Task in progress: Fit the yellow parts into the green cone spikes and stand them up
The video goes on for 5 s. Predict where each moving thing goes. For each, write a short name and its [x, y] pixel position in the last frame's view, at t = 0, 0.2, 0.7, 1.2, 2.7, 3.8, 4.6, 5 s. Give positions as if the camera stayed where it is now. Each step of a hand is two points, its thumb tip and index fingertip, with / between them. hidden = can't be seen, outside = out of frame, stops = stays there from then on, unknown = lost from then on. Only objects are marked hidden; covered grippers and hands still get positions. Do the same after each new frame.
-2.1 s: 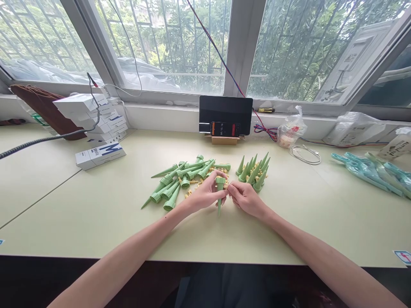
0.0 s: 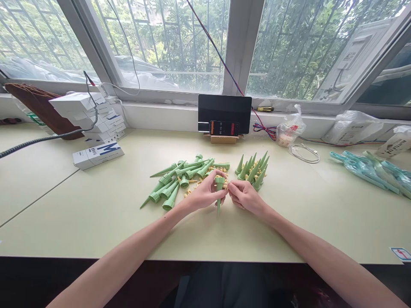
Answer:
green cone spike: [219, 189] [219, 189] [219, 189] [219, 189] [228, 180] [232, 194] [249, 205] [250, 205]
small yellow peg: [225, 186] [225, 186] [225, 186] [226, 186] hidden [229, 189] [246, 195] [245, 198]
left hand: [231, 190]/[227, 181] [231, 190]/[227, 181] [232, 191]/[227, 182] [231, 191]/[227, 182] [225, 176]/[221, 181] [228, 193]/[223, 201] [239, 205]/[232, 208] [243, 214]/[235, 219]
right hand: [227, 183]/[235, 196] [227, 183]/[236, 196] [227, 183]/[236, 197] [228, 183]/[236, 197] [234, 180]/[233, 180] [233, 188]/[235, 194] [248, 194]/[253, 201] [245, 197]/[253, 203]

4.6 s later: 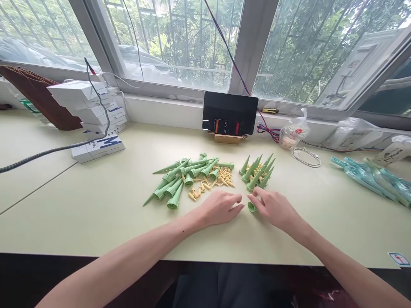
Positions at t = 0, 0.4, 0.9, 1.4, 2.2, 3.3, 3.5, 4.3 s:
green cone spike: [253, 205] [254, 206] [250, 190] [242, 182] [249, 172] [249, 172] [249, 172] hidden
small yellow peg: [249, 196] [248, 199] [244, 186] [238, 176] hidden hidden hidden hidden
green cone spike: [198, 171] [198, 171] [198, 171] [198, 171] [198, 171] [196, 173] [196, 173] [216, 175]
left hand: [243, 205]/[235, 208] [246, 214]/[238, 219] [248, 217]/[238, 220] [247, 218]/[239, 221] [246, 216]/[238, 221] [245, 214]/[236, 218] [244, 214]/[236, 218] [230, 200]/[233, 201]
right hand: [251, 195]/[256, 202] [248, 198]/[255, 204] [254, 187]/[250, 189] [245, 180]/[244, 186] [234, 181]/[235, 187] [195, 179]/[199, 175] [196, 178]/[199, 175] [217, 181]/[215, 173]

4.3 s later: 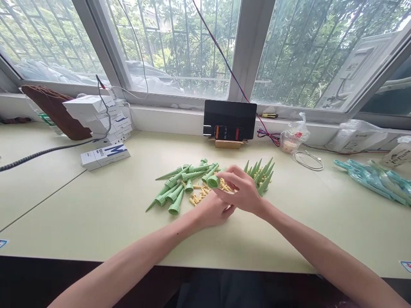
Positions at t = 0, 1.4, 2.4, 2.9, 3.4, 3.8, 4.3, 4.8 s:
green cone spike: [215, 181] [226, 177] [229, 182] [229, 182] [229, 183] [219, 170] [220, 170] [222, 172]
left hand: [231, 205]/[234, 206] [225, 177]/[229, 184] [231, 183]/[233, 190] [232, 186]/[237, 188] [231, 186]/[233, 182] [226, 177]/[223, 179] [226, 177]/[224, 181] [228, 179]/[226, 183]
right hand: [217, 187]/[215, 178] [226, 191]/[228, 177] [226, 192]/[226, 180] [228, 192]/[226, 180] [227, 192]/[225, 181] [228, 191]/[227, 181] [233, 192]/[226, 186] [232, 191]/[225, 187]

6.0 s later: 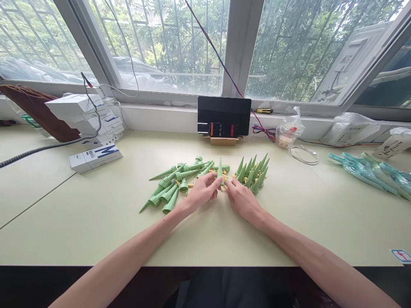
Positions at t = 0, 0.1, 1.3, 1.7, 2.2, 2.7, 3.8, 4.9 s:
left hand: [225, 177]/[223, 184] [226, 179]/[224, 183] [225, 186]/[227, 184] stops
right hand: [230, 190]/[224, 189] [229, 190]/[224, 189] [230, 183]/[228, 184] [231, 183]/[227, 181] [229, 183]/[225, 182] [229, 182]/[226, 183] [229, 181]/[231, 191] [227, 184]/[226, 187]

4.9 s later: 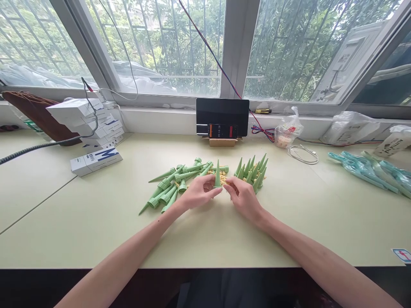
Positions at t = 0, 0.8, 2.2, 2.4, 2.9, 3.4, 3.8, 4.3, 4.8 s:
left hand: [224, 189]/[220, 190] [223, 193]/[220, 192] [224, 188]/[223, 187] [224, 189]/[225, 186] [222, 190]/[222, 185] [222, 188]/[225, 185] [224, 187]/[223, 182] [223, 185]/[221, 186] [224, 192]/[220, 187]
right hand: [226, 185]/[225, 188] [227, 182]/[236, 194] [225, 185]/[225, 189] [226, 185]/[229, 194] [225, 185]/[228, 196] [224, 184]/[226, 196] [224, 185]/[224, 189] [225, 185]/[225, 192] [227, 183]/[231, 194]

